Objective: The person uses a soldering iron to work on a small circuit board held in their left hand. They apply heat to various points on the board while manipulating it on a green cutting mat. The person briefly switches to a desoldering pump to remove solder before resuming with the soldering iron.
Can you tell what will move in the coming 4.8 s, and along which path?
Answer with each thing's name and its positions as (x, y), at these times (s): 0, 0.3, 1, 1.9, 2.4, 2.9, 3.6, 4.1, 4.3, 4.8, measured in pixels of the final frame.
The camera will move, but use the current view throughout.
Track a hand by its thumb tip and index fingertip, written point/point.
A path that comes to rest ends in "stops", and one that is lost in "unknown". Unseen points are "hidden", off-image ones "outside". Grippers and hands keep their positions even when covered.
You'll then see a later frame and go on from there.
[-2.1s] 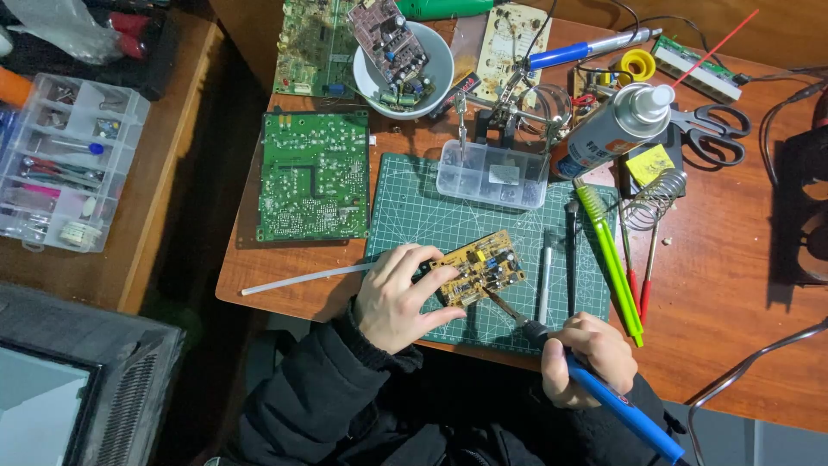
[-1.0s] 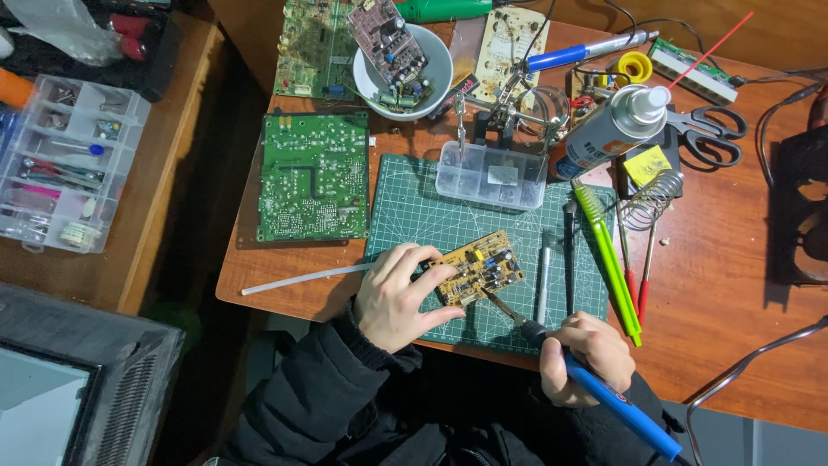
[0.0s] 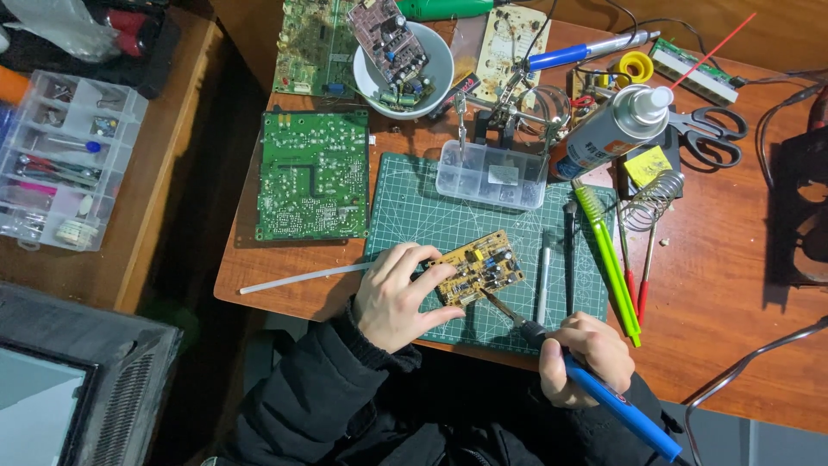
blue-handled soldering iron: (585, 377) (581, 375) (583, 377) (589, 382) (595, 388) (604, 382) (596, 384) (594, 383) (595, 383) (602, 382)
left hand: (465, 309)/(448, 270) (465, 310)/(448, 272) (465, 310)/(452, 271) (460, 306)/(452, 274) (460, 304)/(452, 278) (459, 306)/(451, 281) (460, 304)/(453, 286) (459, 305)/(453, 286) (460, 304)/(453, 288) (458, 305)/(450, 275)
right hand: (549, 337)/(552, 344) (545, 335)/(548, 344) (547, 339)/(549, 343) (553, 344)/(557, 351) (562, 349)/(563, 354) (583, 348)/(580, 346) (569, 350)/(570, 352) (565, 350)/(568, 353) (565, 350)/(568, 353) (581, 349)/(579, 348)

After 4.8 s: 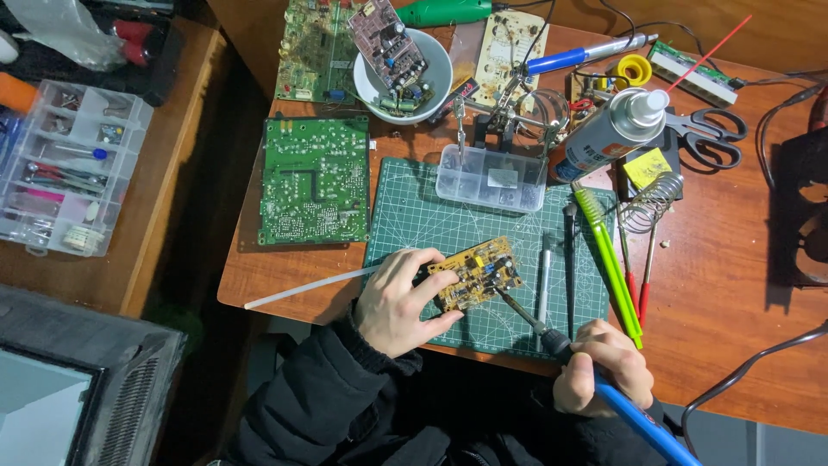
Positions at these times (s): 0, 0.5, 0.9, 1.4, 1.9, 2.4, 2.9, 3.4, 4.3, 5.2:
left hand: (458, 308)/(450, 278) (460, 305)/(458, 275) (460, 305)/(466, 272) (462, 305)/(470, 270) (460, 305)/(470, 270) (458, 304)/(471, 271) (460, 306)/(464, 274) stops
right hand: (581, 351)/(579, 350) (573, 351)/(572, 351) (570, 350)/(569, 349) (570, 351)/(571, 350) (569, 350)/(570, 350) (560, 347)/(565, 348) (561, 348)/(565, 350) (559, 346)/(561, 350) (553, 342)/(557, 347) (552, 342)/(555, 347)

